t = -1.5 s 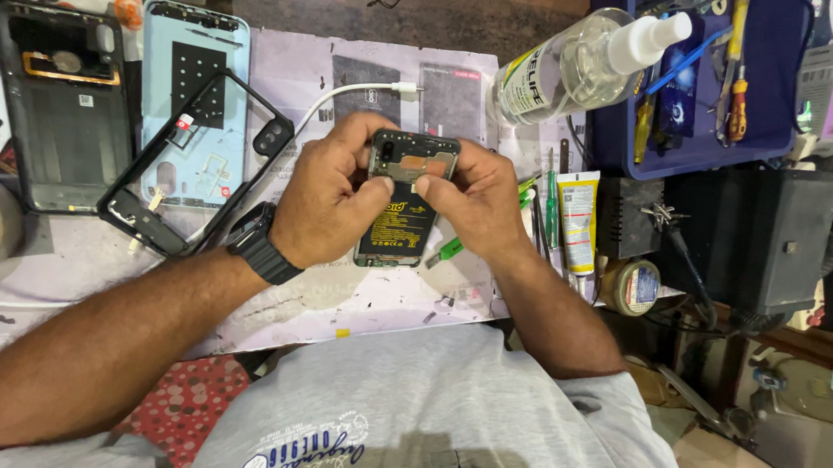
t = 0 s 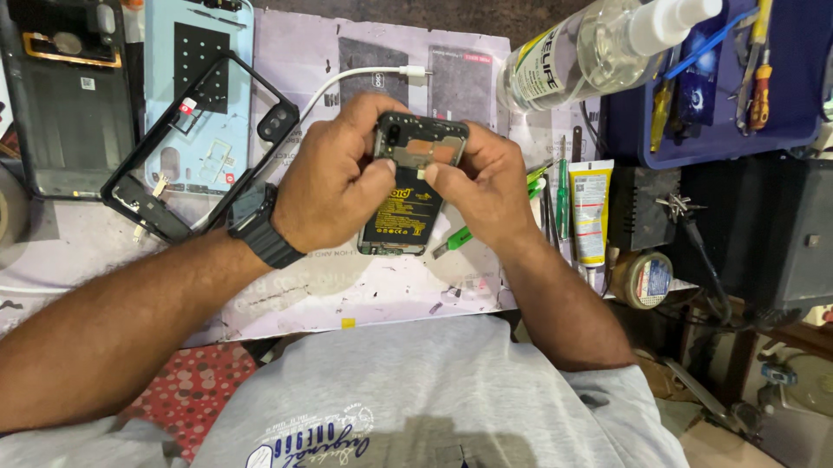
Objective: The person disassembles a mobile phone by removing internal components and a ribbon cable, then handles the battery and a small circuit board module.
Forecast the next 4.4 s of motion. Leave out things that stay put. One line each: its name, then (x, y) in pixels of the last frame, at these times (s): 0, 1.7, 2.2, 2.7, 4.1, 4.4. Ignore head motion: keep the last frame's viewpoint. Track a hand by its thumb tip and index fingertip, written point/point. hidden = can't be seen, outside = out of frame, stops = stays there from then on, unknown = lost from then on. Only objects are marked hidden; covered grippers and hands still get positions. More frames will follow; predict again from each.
opened smartphone with exposed black battery: (410, 186) (384, 185) (377, 192) (376, 172) (414, 194) (404, 194)
left hand: (381, 159)/(399, 118) (360, 150)/(382, 127) (352, 145)/(377, 107) (348, 133)/(372, 111) (398, 161)/(406, 131) (396, 160)/(395, 133)
right hand: (437, 173)/(428, 155) (540, 320)/(594, 309) unknown

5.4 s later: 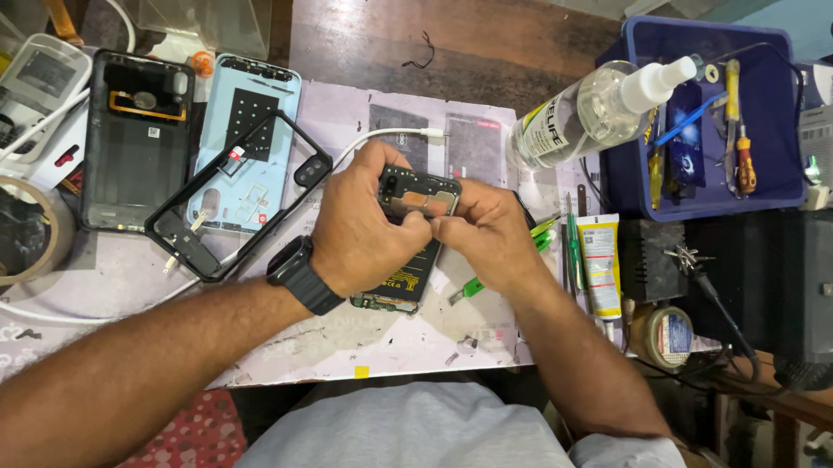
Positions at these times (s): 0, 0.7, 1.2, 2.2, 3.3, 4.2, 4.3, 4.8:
opened smartphone with exposed black battery: (407, 242) (409, 241) (407, 242) (427, 229) (429, 227) (425, 203) (427, 204) (438, 203)
left hand: (417, 210)/(400, 177) (410, 213)/(408, 178) (419, 214)/(406, 175) (398, 202)/(416, 162) (408, 202)/(419, 156) (417, 192)/(416, 170) (417, 186)/(416, 174) (424, 189)/(436, 176)
right hand: (437, 228)/(418, 204) (438, 230)/(419, 207) (435, 228)/(414, 203) (454, 208)/(437, 190) (451, 208)/(441, 188) (453, 213)/(450, 195) (452, 214)/(449, 196) (464, 193)/(449, 160)

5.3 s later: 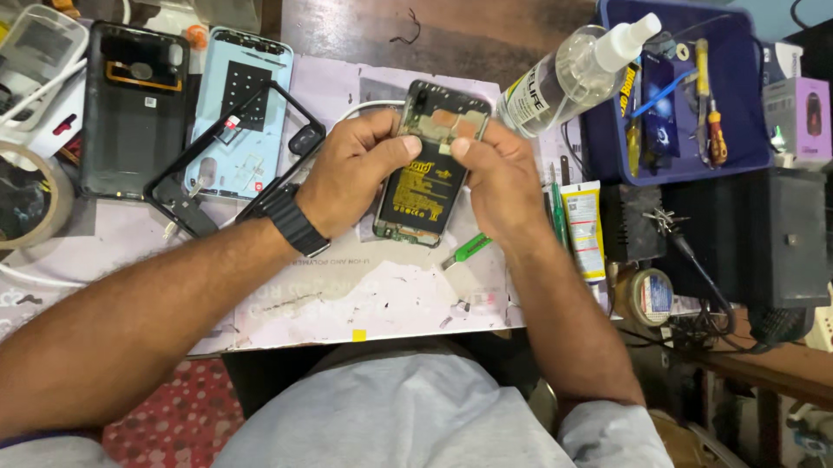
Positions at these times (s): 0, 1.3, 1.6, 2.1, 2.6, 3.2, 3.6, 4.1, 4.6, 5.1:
opened smartphone with exposed black battery: (431, 164) (427, 167) (419, 162) (412, 163) (427, 191) (421, 180) (398, 157) (430, 204) (452, 206) (446, 156)
left hand: (412, 152)/(425, 152) (423, 172)/(430, 157) (420, 168)/(430, 144) (417, 162)/(414, 136) (433, 163)/(437, 132) (429, 167)/(418, 151) (405, 164)/(374, 134) (432, 184)/(429, 165) (458, 161)/(468, 137) (443, 163)/(446, 135)
right hand: (460, 148)/(443, 124) (460, 136)/(435, 114) (502, 106)/(486, 121) (473, 192)/(478, 181) (252, 185)/(243, 167) (357, 195)/(348, 178) (404, 183)/(399, 164) (278, 176)/(266, 162) (287, 179)/(282, 173) (188, 218)/(197, 199)

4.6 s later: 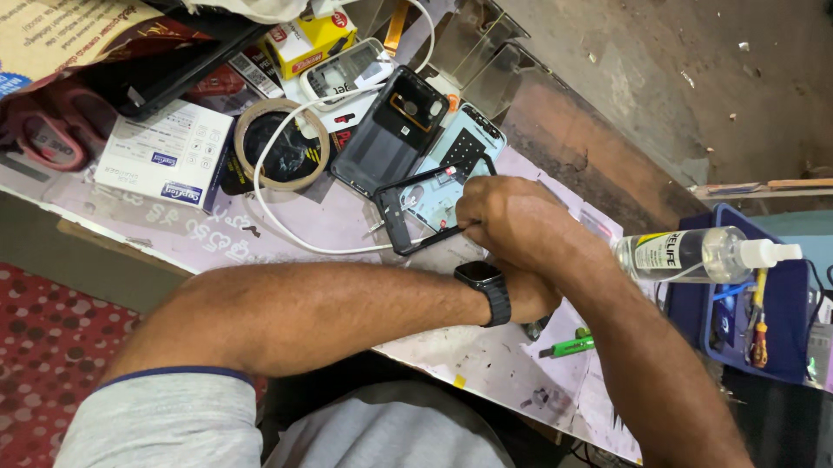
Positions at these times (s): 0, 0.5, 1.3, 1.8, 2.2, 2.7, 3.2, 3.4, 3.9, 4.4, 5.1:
opened smartphone with exposed black battery: (541, 312) (562, 271) (568, 264) (534, 312) (572, 280) (566, 256) (573, 259) (571, 257) (582, 260) (589, 260) (590, 255)
small black plastic speaker cover module: (394, 221) (395, 219) (402, 217) (484, 182) (640, 297) (573, 285) (589, 293) (590, 300) (563, 311) stops
left hand: (566, 279)/(580, 264) (557, 275)/(569, 255) (552, 275)/(555, 249) (566, 288)/(564, 257) (569, 283)/(566, 255) (567, 251)/(565, 234) (572, 269)/(571, 238) (565, 259)/(569, 238) (574, 265)/(582, 242) (562, 282)/(580, 243) (556, 297)/(587, 240)
right hand: (473, 235)/(471, 228) (403, 230)/(417, 219) (418, 226)/(427, 207) (508, 215)/(499, 186) (634, 311)/(636, 306) (593, 306)/(592, 292) (590, 313)/(610, 291) (591, 321)/(614, 296) (573, 335)/(593, 309) (576, 337)/(595, 311) (578, 332)/(606, 303)

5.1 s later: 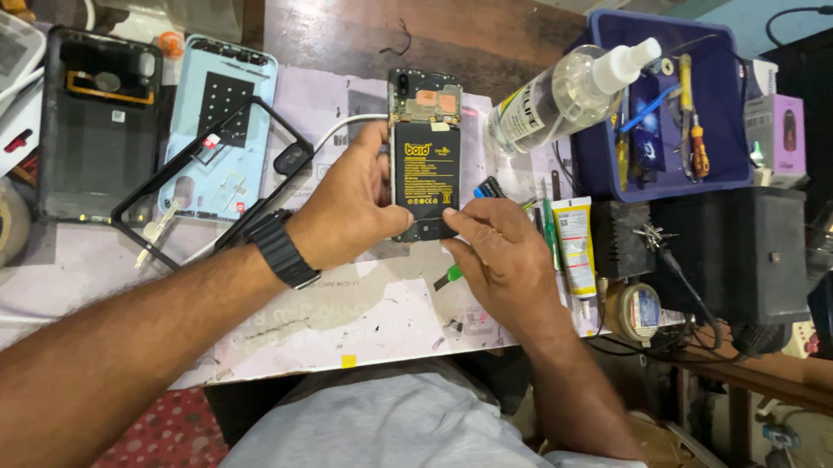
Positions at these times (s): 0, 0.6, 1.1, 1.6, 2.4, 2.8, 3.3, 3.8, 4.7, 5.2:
opened smartphone with exposed black battery: (424, 156) (445, 145) (448, 145) (440, 141) (440, 146) (428, 149) (429, 160) (453, 193) (456, 211) (458, 214)
small black plastic speaker cover module: (424, 230) (438, 224) (437, 225) (440, 221) (440, 229) (434, 219) (434, 213) (454, 202) (460, 225) (459, 229)
left hand: (411, 220)/(421, 137) (428, 230)/(417, 110) (428, 223)/(436, 134) (430, 215)/(433, 125) (435, 221)/(433, 133) (426, 209)/(424, 145) (429, 195)/(429, 163) (436, 221)/(425, 152) (449, 242)/(453, 208) (450, 246)/(455, 208)
right hand: (448, 247)/(452, 209) (455, 232)/(452, 212) (456, 229)/(454, 210) (454, 233)/(450, 192) (462, 230)/(451, 207) (472, 225)/(442, 200) (444, 229)/(461, 202) (460, 216)/(481, 197) (456, 238)/(479, 213) (454, 241)/(478, 221)

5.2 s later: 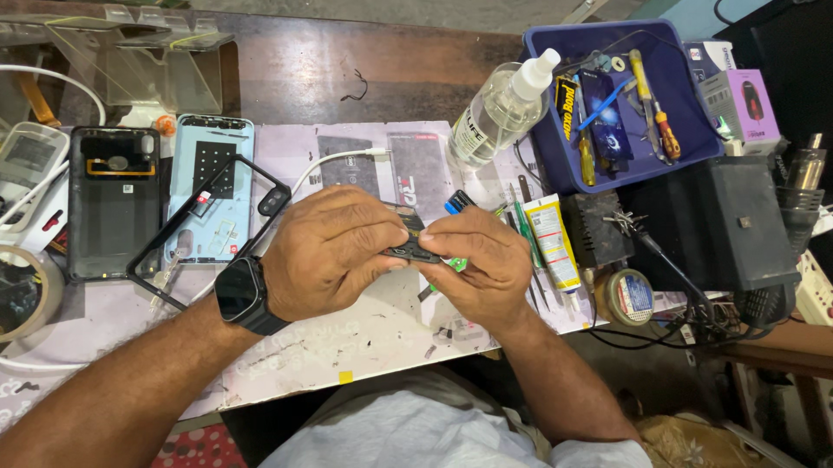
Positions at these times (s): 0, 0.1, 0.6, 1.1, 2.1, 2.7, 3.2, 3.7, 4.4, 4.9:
opened smartphone with exposed black battery: (409, 238) (408, 238) (399, 235) (390, 206) (415, 225) stops
small black plastic speaker cover module: (411, 251) (411, 251) (400, 243) (381, 262) (417, 231) (419, 239) stops
left hand: (404, 268)/(399, 233) (405, 269)/(399, 235) (389, 262)/(379, 212) (383, 218)/(394, 200) (407, 253)/(403, 216) (406, 257)/(403, 226) (403, 257)/(402, 227) stops
right hand: (415, 263)/(429, 241) (415, 264)/(427, 243) (419, 254)/(434, 237) (411, 271)/(419, 259) (424, 238)/(436, 220) (417, 251)/(432, 228) (417, 251)/(431, 229) (419, 251)/(439, 229) (416, 251)/(434, 232) (412, 253)/(434, 236)

